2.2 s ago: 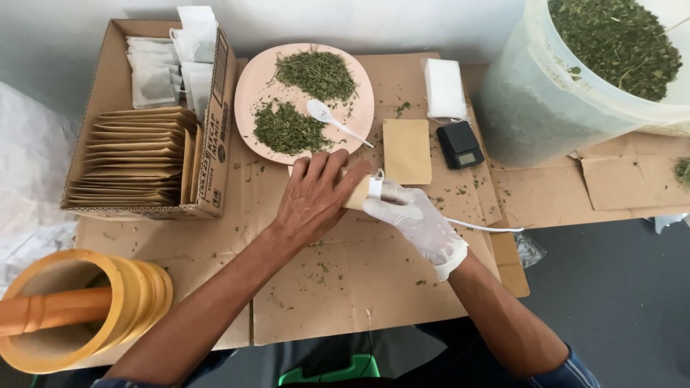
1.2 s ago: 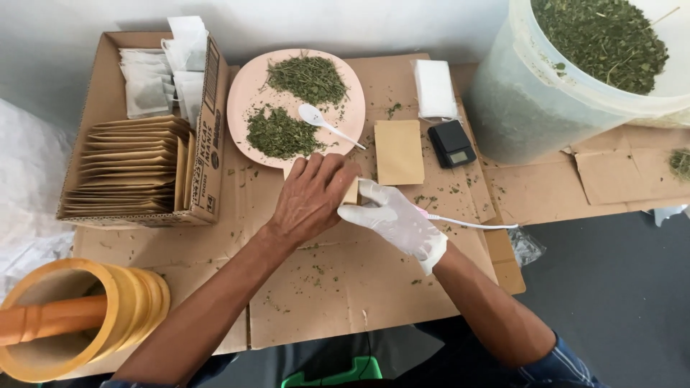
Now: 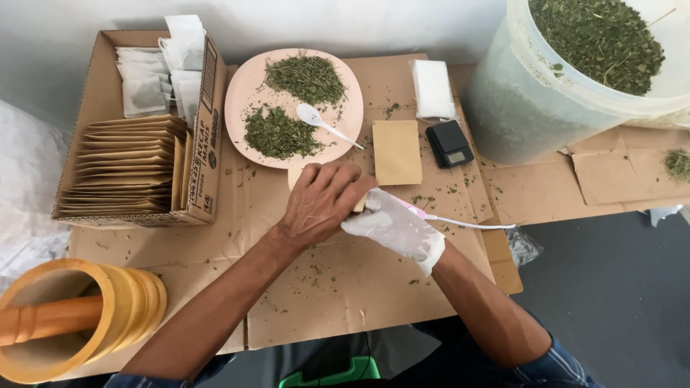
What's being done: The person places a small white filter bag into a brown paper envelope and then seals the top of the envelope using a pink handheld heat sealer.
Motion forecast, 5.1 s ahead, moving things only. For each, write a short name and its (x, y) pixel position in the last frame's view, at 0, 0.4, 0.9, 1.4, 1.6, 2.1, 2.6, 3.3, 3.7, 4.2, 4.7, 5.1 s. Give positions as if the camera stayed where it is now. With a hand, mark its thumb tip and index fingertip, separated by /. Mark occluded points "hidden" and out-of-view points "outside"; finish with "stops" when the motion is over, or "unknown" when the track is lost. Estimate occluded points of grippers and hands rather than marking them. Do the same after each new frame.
brown paper envelope: (323, 185) (345, 172) (342, 185) (334, 187) (339, 194) (340, 201) (309, 184) (325, 191) (329, 194) (339, 221) (332, 226) (333, 228)
left hand: (371, 200)/(374, 179) (336, 195)/(287, 121) (304, 188)/(303, 168) (305, 191)/(303, 174) (314, 202)/(313, 181) (337, 213)/(337, 188) (287, 197)/(290, 188) (309, 202)/(311, 191) (328, 214)/(326, 189) (329, 217)/(337, 214) (332, 215)/(331, 217) (313, 203)/(323, 200)
right hand: (349, 223)/(341, 211) (342, 203)/(329, 186) (346, 205)/(331, 191) (343, 204)/(333, 186) (342, 211)/(330, 191) (343, 235)/(337, 177) (371, 184)/(361, 175) (347, 201)/(344, 175) (358, 196)/(367, 174) (348, 210)/(338, 177) (335, 218)/(351, 212) (339, 220)/(349, 209)

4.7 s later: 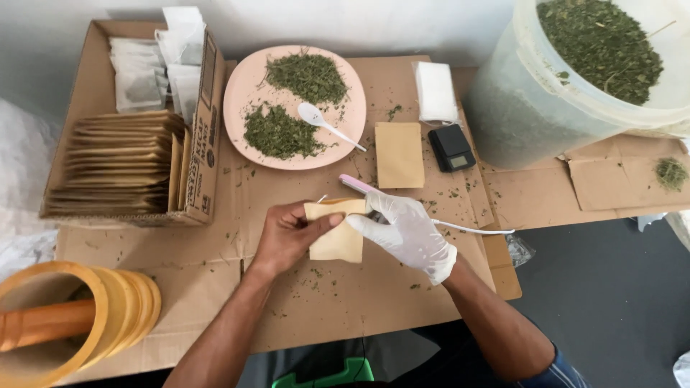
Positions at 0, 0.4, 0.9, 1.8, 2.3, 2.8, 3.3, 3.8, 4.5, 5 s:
brown paper envelope: (336, 231) (336, 232) (344, 229) (339, 225) (336, 222) (336, 212) (338, 220) (333, 224) (337, 239) (330, 251)
left hand: (336, 220)/(335, 222) (317, 207)/(326, 204) (327, 217)/(344, 207) (318, 216)/(336, 206) (322, 208)/(344, 197) (307, 210)/(326, 196) (314, 210)/(341, 203) (329, 199)/(331, 204) (320, 209)/(327, 201) (311, 218)/(322, 210)
right hand: (340, 223)/(357, 217) (344, 225)/(354, 214) (368, 199)/(349, 167) (360, 204)/(354, 204) (353, 226)/(346, 216) (348, 216)/(345, 194) (336, 216)/(337, 202) (339, 208)/(338, 195) (352, 212)/(352, 213) (341, 221)/(331, 209)

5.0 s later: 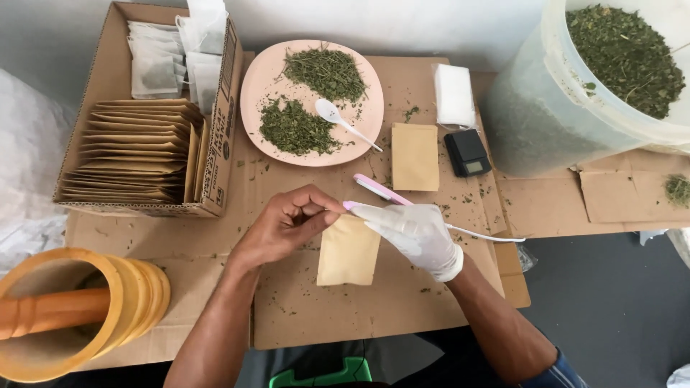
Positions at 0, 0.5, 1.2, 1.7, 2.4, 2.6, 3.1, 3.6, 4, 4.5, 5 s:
brown paper envelope: (348, 250) (345, 254) (351, 251) (346, 234) (336, 208) (331, 202) (337, 196) (347, 215) stops
pink handheld heat sealer: (385, 198) (385, 198) (385, 198) (385, 198) (390, 215) (385, 217) (403, 216) (383, 206) (380, 205) (380, 203) (376, 198)
left hand: (331, 215)/(342, 209) (329, 217)/(343, 215) (343, 217)/(347, 215) (339, 203)/(345, 197) (316, 192)/(328, 188) (306, 187)/(320, 184) (306, 195)/(319, 185) (331, 204)/(347, 195) (331, 204)/(347, 195) (328, 201)/(342, 191) (329, 201)/(341, 191)
right hand: (360, 220)/(350, 208) (362, 236)/(352, 215) (361, 220)/(361, 220) (364, 202)/(361, 201) (389, 224)/(400, 190) (388, 228)/(396, 198) (393, 218)/(400, 178) (371, 222)/(379, 188) (375, 219)/(379, 190) (373, 216)/(377, 191) (372, 211)/(373, 193)

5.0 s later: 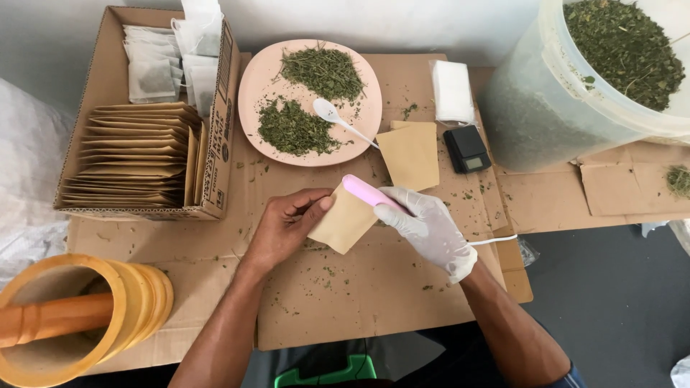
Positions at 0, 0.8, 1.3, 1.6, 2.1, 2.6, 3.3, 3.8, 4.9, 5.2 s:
right hand: (372, 209)/(373, 192) (374, 205)/(370, 197) (375, 204)/(368, 200) (376, 203)/(367, 206) (380, 203)/(378, 231) (375, 201)/(369, 210) (373, 212)/(378, 187) stops

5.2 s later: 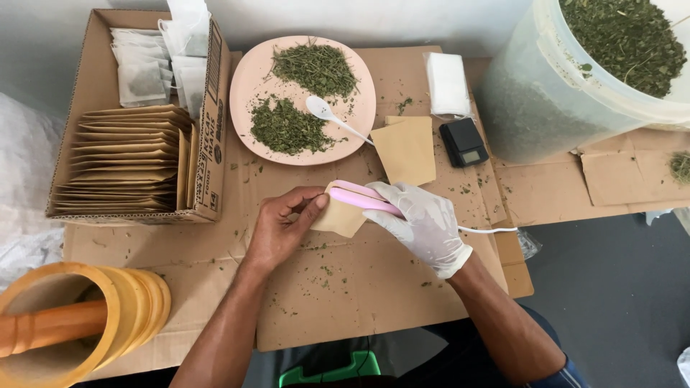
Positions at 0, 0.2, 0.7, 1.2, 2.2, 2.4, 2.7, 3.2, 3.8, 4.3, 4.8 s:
brown paper envelope: (341, 214) (340, 214) (340, 215) (341, 214) (287, 174) (280, 171) (278, 170) (287, 166) (326, 188) (297, 186) (67, 52)
pink handheld heat sealer: (369, 199) (368, 199) (369, 200) (369, 199) (389, 209) (383, 214) stops
left hand: (323, 200)/(333, 193) (324, 200)/(332, 193) (323, 200)/(333, 193) (324, 200)/(334, 194) (259, 163)/(268, 161) (256, 165)/(263, 164) (260, 167)/(270, 163) (271, 160)/(282, 155) (324, 174)/(337, 140) (306, 149)/(275, 165) (61, 29)/(70, 41)
right hand: (366, 212)/(370, 185) (367, 213)/(370, 188) (367, 212)/(372, 190) (368, 213)/(372, 186) (383, 228)/(386, 195) (378, 237)/(380, 199) (364, 232)/(372, 189) (336, 170)/(338, 159) (349, 167)/(347, 166) (329, 157)/(330, 156) (375, 190)/(380, 174)

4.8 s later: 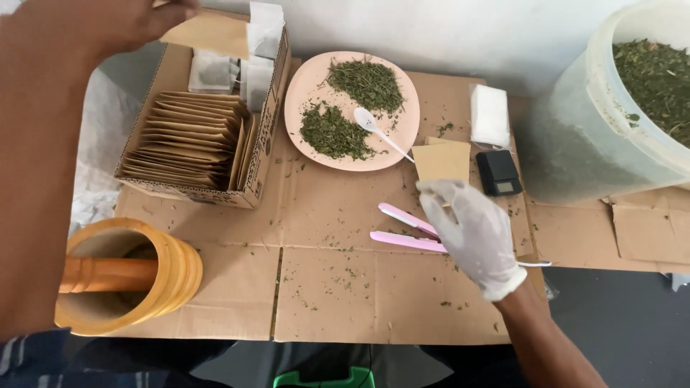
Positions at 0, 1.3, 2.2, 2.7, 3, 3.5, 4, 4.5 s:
brown paper envelope: (209, 33) (216, 89) (217, 82) stops
small white filter bag: (210, 73) (210, 73) (217, 75) (221, 72) (211, 66) outside (419, 173) (398, 206)
left hand: (170, 17)/(172, 28) (174, 91)/(204, 82) (205, 75)/(211, 64) (208, 78)/(215, 67) (211, 57)/(202, 45) outside (404, 169)/(391, 162) (399, 228)/(405, 210)
right hand: (415, 201)/(421, 187) (429, 222)/(423, 212) (424, 222)/(415, 211) (426, 222)/(416, 210) (429, 222)/(420, 209) (432, 208)/(429, 182) (429, 216)/(427, 185) (422, 217)/(417, 214)

